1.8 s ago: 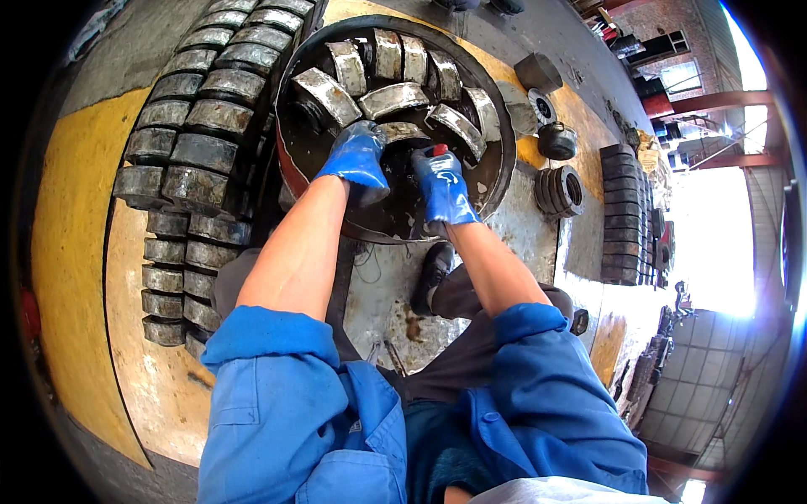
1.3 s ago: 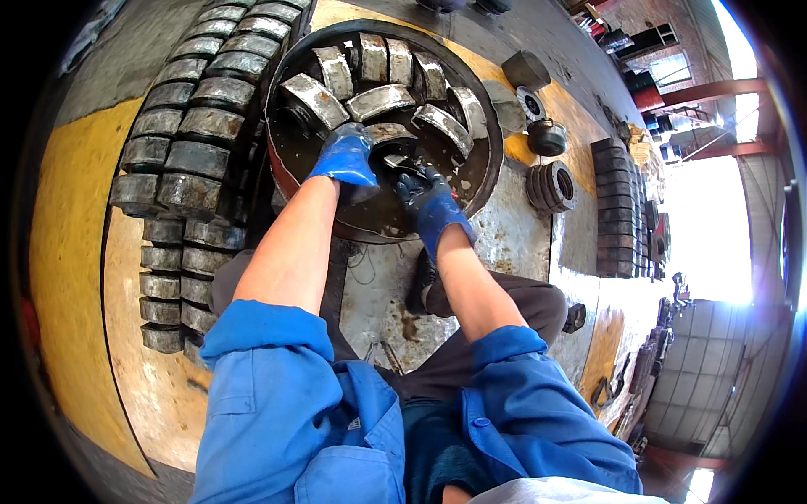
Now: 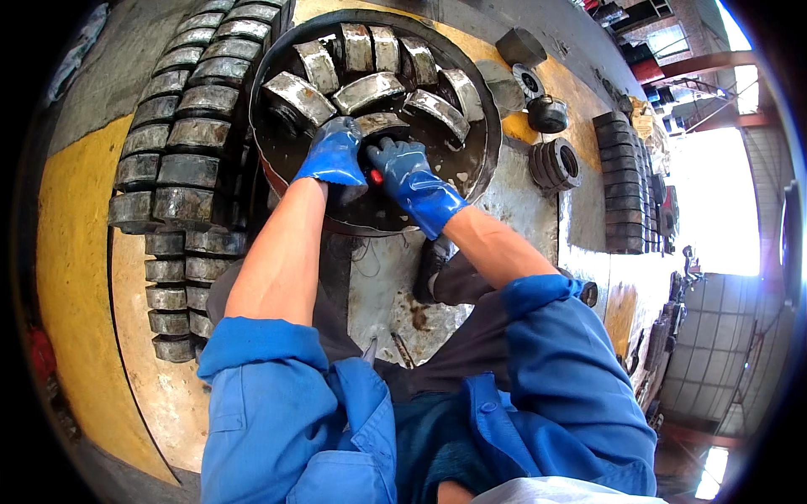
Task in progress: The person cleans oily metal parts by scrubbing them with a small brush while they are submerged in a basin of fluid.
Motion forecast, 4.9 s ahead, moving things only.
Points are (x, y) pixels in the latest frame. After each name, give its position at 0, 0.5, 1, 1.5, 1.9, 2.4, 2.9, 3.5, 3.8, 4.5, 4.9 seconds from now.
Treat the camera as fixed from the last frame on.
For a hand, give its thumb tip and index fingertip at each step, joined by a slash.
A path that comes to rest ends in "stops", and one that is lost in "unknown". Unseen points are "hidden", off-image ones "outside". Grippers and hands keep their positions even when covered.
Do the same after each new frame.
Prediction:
small red-handled brush: (377, 170) (415, 156) (413, 155) (373, 162) (412, 150) (380, 184) (429, 159) (399, 155) (365, 160) (406, 156) (435, 164)
oily metal bearing housing: (380, 134) (379, 132) (384, 133) (369, 136) (377, 137) (369, 135) (370, 135) (377, 138) (380, 137) (372, 142) (384, 151)
left hand: (359, 146)/(354, 131) (359, 147)/(356, 133) (372, 131)/(360, 120) (370, 142)/(350, 126) (364, 157)/(349, 121) (360, 140)/(341, 118) (363, 139)/(346, 122) (374, 140)/(368, 139) (381, 154)/(363, 136) (367, 166)/(349, 131) (375, 181)/(361, 135)
right hand: (376, 168)/(376, 156) (402, 140)/(395, 141) (398, 140)/(385, 137) (377, 165)/(373, 151) (396, 155)/(400, 159) (370, 178)/(371, 164) (423, 157)/(424, 148) (386, 148)/(383, 155) (361, 176)/(362, 172) (391, 159)/(390, 171) (438, 153)/(440, 163)

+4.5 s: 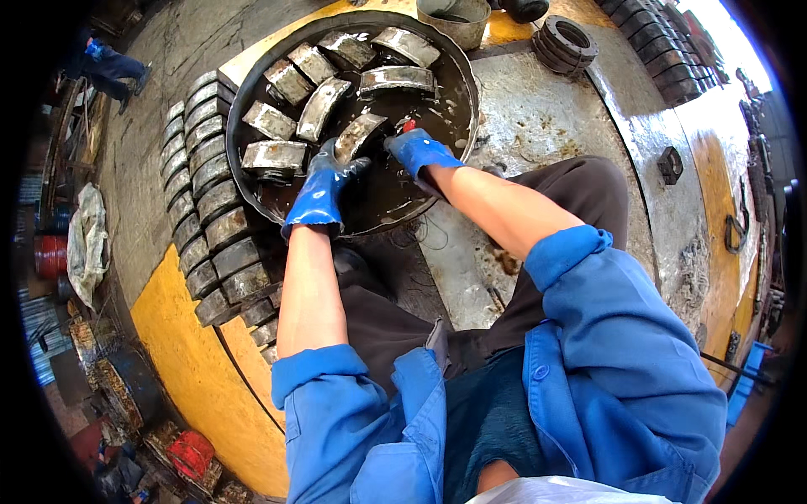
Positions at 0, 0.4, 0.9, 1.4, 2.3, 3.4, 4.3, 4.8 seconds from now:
small red-handled brush: (400, 131) (425, 124) (423, 104) (427, 81) (432, 74) (377, 122) (298, 128) (308, 82)
oily metal bearing housing: (361, 140) (380, 139) (380, 150) (392, 153) (318, 117) (296, 96) (280, 94) (285, 92)
left hand: (366, 164)/(338, 143) (386, 169)/(353, 138) (376, 155)/(355, 137) (397, 134)/(387, 135) (303, 86)/(304, 92) (277, 50)/(274, 50) (262, 52)/(265, 53) (268, 51)/(268, 56)
right hand: (386, 144)/(395, 152) (419, 114)/(433, 119) (416, 107)/(421, 107) (420, 87)/(428, 88) (425, 82)/(431, 82) (387, 132)/(379, 126) (297, 115)/(282, 101) (290, 88)/(295, 95)

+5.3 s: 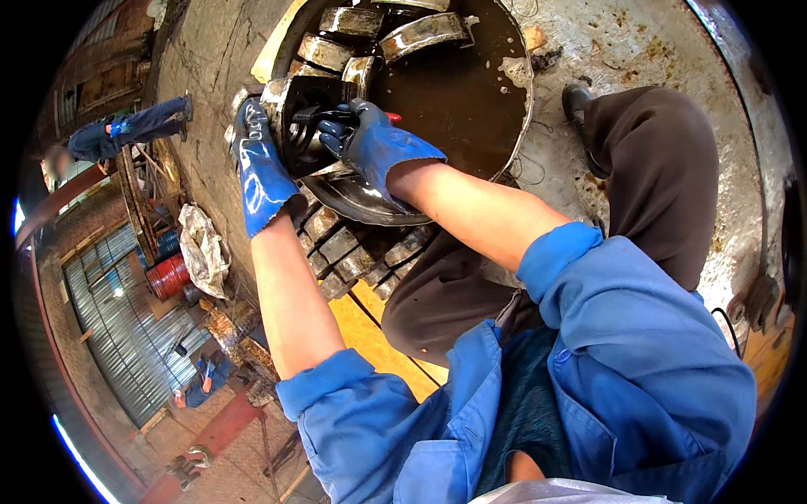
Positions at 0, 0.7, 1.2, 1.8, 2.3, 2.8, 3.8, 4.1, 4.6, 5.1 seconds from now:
small red-handled brush: (359, 116) (330, 87) (328, 109) (328, 108) (345, 83) (376, 103) (329, 128) (330, 128) (347, 82) (428, 81)
left hand: (252, 108)/(256, 104) (254, 105)/(258, 96) (253, 110)/(255, 103) (267, 111)/(250, 101) (258, 108)/(251, 102) (283, 120)/(255, 103) (294, 126)/(254, 99) (305, 138)/(254, 102) (263, 114)/(252, 101) (281, 129)/(252, 98)
right hand: (351, 99)/(340, 103) (309, 103)/(311, 110) (319, 114)/(312, 103) (328, 111)/(321, 100) (340, 104)/(351, 94) (373, 112)/(363, 100) (344, 133)/(330, 130) (343, 136)/(330, 132) (344, 100)/(338, 90) (413, 93)/(416, 86)

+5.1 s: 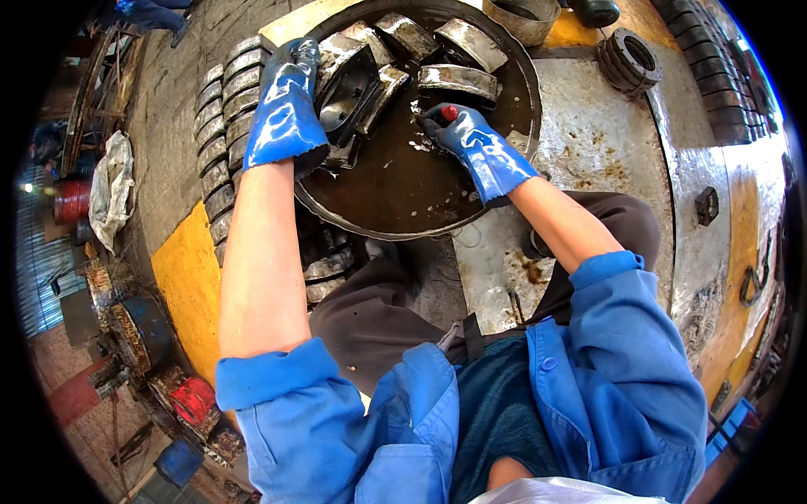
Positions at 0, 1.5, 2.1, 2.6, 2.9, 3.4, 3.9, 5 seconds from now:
small red-handled brush: (436, 121) (351, 99) (377, 90) (408, 80) (373, 108) (371, 93) (348, 79) (372, 163)
oily metal bearing housing: (344, 88) (335, 85) (345, 86) (327, 94) (312, 102) (302, 104) (306, 96) (292, 104)
left hand: (312, 85)/(308, 39) (316, 62)/(303, 43) (312, 57)/(302, 45) (307, 45)/(303, 43) (300, 37)/(312, 37) (298, 40)/(305, 40) (304, 40)/(305, 43) (281, 62)/(289, 67)
right hand: (420, 125)/(422, 120) (354, 121)/(346, 102) (365, 94)/(372, 88) (382, 83)/(384, 82) (381, 100)/(373, 95) (354, 81)/(342, 83) (341, 97)/(339, 83) (388, 173)/(389, 166)

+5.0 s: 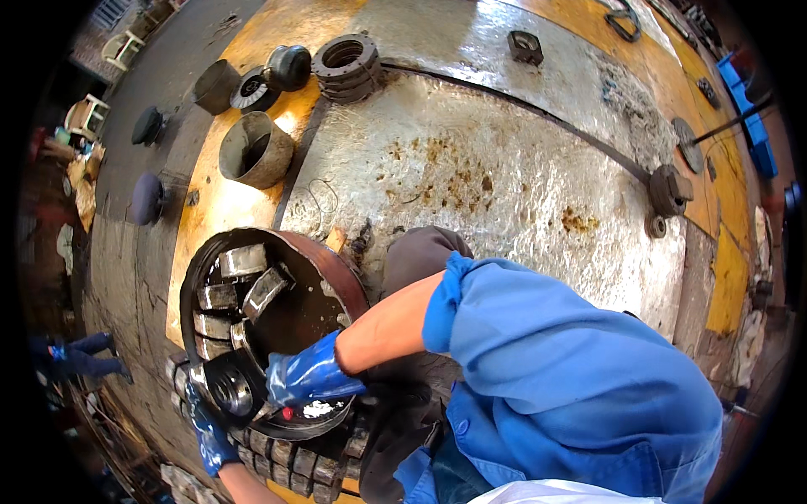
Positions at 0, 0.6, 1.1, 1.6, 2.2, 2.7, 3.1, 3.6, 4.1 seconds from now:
small red-handled brush: (277, 406) (271, 379) (261, 368) (296, 371) (318, 354) (315, 361) (306, 364) (286, 359) (264, 335)
oily metal bearing housing: (228, 384) (209, 303) (480, 60) (465, 68) stops
oily metal bearing housing: (238, 356) (238, 356) (238, 356) (238, 356) (238, 356) (238, 356) (243, 342) (249, 340) (259, 350)
left hand: (192, 392)/(199, 382) (170, 264)/(159, 251) (267, 93)/(257, 71) (220, 375)/(205, 365) (268, 376)/(242, 378) (268, 358)/(234, 363) (264, 361)/(234, 359) (286, 350)/(265, 360) (286, 359)/(269, 366)
right hand: (290, 400)/(287, 395) (290, 380)/(285, 374) (297, 366)/(292, 360) (310, 367)/(304, 362) (332, 351)/(322, 349) (325, 350)/(321, 348) (319, 351)/(316, 350) (298, 348)/(297, 342) (277, 340)/(277, 333)

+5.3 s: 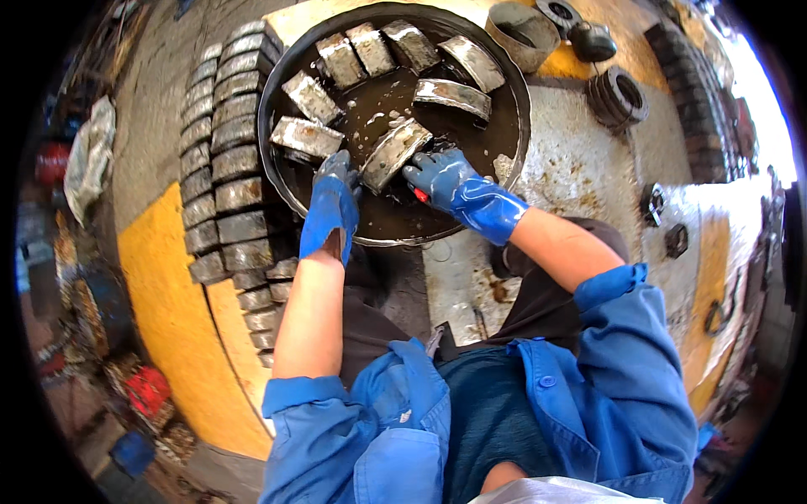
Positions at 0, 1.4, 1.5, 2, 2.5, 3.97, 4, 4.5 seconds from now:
small red-handled brush: (417, 188) (457, 149) (446, 156) (478, 139) (434, 134) (466, 101) (465, 101) (464, 119)
left hand: (341, 153)/(343, 152) (308, 113)/(314, 104) (298, 120)/(304, 111) (296, 120)/(299, 110) (295, 119)/(296, 111) (317, 134)/(315, 129) (317, 134)/(315, 129) (323, 123)/(329, 116)
right hand: (420, 185)/(411, 171) (443, 151)/(442, 147) (429, 162)/(429, 157) (475, 128)/(476, 124) (441, 120)/(443, 119) (454, 101)/(458, 102) (453, 103)/(456, 103) (446, 124)/(447, 119)

